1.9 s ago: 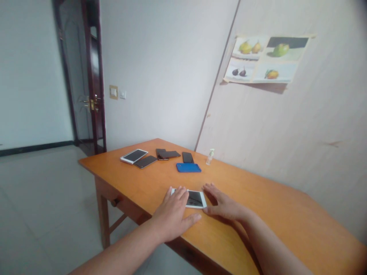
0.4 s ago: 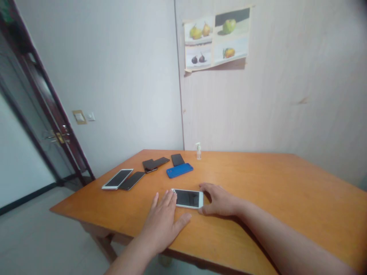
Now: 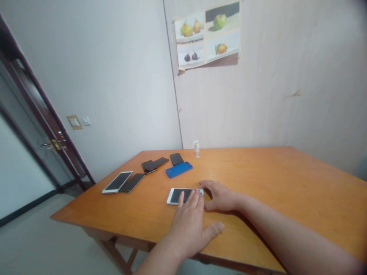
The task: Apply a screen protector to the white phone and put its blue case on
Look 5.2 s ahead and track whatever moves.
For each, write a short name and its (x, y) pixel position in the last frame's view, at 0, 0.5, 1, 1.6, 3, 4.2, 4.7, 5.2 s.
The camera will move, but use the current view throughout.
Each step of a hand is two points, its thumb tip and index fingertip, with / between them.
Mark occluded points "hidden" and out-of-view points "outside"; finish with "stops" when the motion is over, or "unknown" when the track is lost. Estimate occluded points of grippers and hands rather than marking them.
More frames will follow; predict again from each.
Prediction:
small white cleaning wipe: (201, 192) (182, 195) (181, 197) (174, 190) (174, 192) (176, 189) hidden hidden
left hand: (221, 226)/(205, 195) (198, 234)/(187, 200) (192, 230)/(185, 200) (187, 220)/(177, 194) (200, 210)/(181, 191) (198, 213)/(181, 191) (204, 224)/(186, 194) (210, 226)/(194, 194)

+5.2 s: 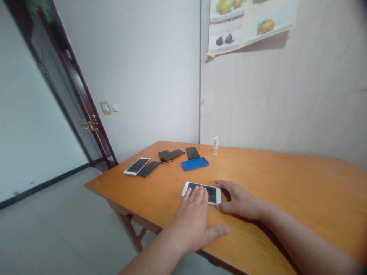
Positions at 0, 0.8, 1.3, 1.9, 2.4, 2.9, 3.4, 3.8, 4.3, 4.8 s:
left hand: (226, 229)/(209, 192) (233, 222)/(217, 190) (234, 222)/(221, 190) (239, 229)/(223, 193) (236, 231)/(220, 194) (234, 230)/(219, 194) (230, 230)/(215, 195) (230, 223)/(212, 191) (221, 217)/(206, 188) (213, 217)/(199, 189)

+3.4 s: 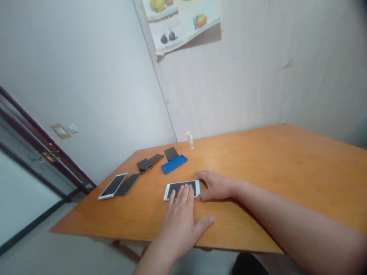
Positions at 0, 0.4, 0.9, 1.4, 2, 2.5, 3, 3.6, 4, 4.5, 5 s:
small white cleaning wipe: hidden hidden hidden hidden (173, 186) (171, 187) (170, 187) (173, 197) (174, 194) (190, 183) (189, 184)
left hand: (210, 217)/(194, 189) (209, 211)/(192, 186) (201, 208)/(186, 186) (194, 211)/(180, 189) (191, 208)/(178, 187) (183, 205)/(174, 189) (176, 201)/(176, 189) (173, 198)/(176, 201) (172, 195)/(175, 198) (186, 186)/(192, 180) (184, 184)/(190, 185)
right hand: (198, 200)/(197, 185) (199, 200)/(196, 184) (199, 200)/(197, 184) (199, 200)/(196, 184) (200, 199)/(196, 184) (203, 195)/(193, 182) (198, 185)/(194, 183) (197, 187)/(188, 185) (197, 188)/(189, 184) (196, 187)/(191, 187) (193, 189)/(193, 192)

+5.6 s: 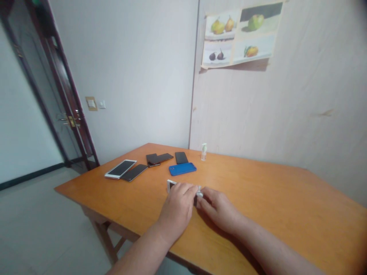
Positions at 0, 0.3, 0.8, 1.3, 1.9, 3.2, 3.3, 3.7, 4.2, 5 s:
small white cleaning wipe: (199, 192) (176, 179) (201, 191) (171, 178) hidden (172, 179) (175, 180) hidden hidden (176, 180)
left hand: (194, 196)/(200, 190) (174, 183)/(180, 180) (199, 197)/(203, 196) (170, 181)/(174, 179) (198, 197)/(205, 195) (172, 181)/(177, 180) (176, 183)/(182, 183) (197, 195)/(202, 196) (183, 186)/(189, 186) (177, 183)/(182, 183)

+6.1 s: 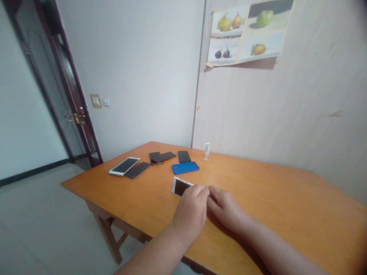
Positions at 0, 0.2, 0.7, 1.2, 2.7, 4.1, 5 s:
small white cleaning wipe: hidden hidden hidden (179, 176) (187, 184) (187, 189) hidden
left hand: (206, 197)/(211, 195) (193, 188)/(199, 187) (203, 194)/(208, 194) (178, 178)/(183, 178) (185, 185)/(190, 186) (184, 187)/(187, 191) (213, 205)/(210, 194)
right hand: (206, 197)/(207, 203) (206, 197)/(208, 203) (206, 197)/(208, 203) (206, 196)/(209, 203) (208, 195)/(212, 200) (207, 208)/(211, 200) (207, 208)/(212, 200)

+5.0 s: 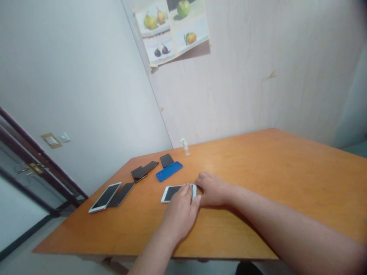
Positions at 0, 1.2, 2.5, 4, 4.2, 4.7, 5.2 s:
left hand: (198, 198)/(195, 188) (198, 204)/(191, 189) (175, 213)/(168, 197) (176, 202)/(171, 190) (179, 195)/(173, 186) (174, 216)/(167, 197) (179, 209)/(169, 191)

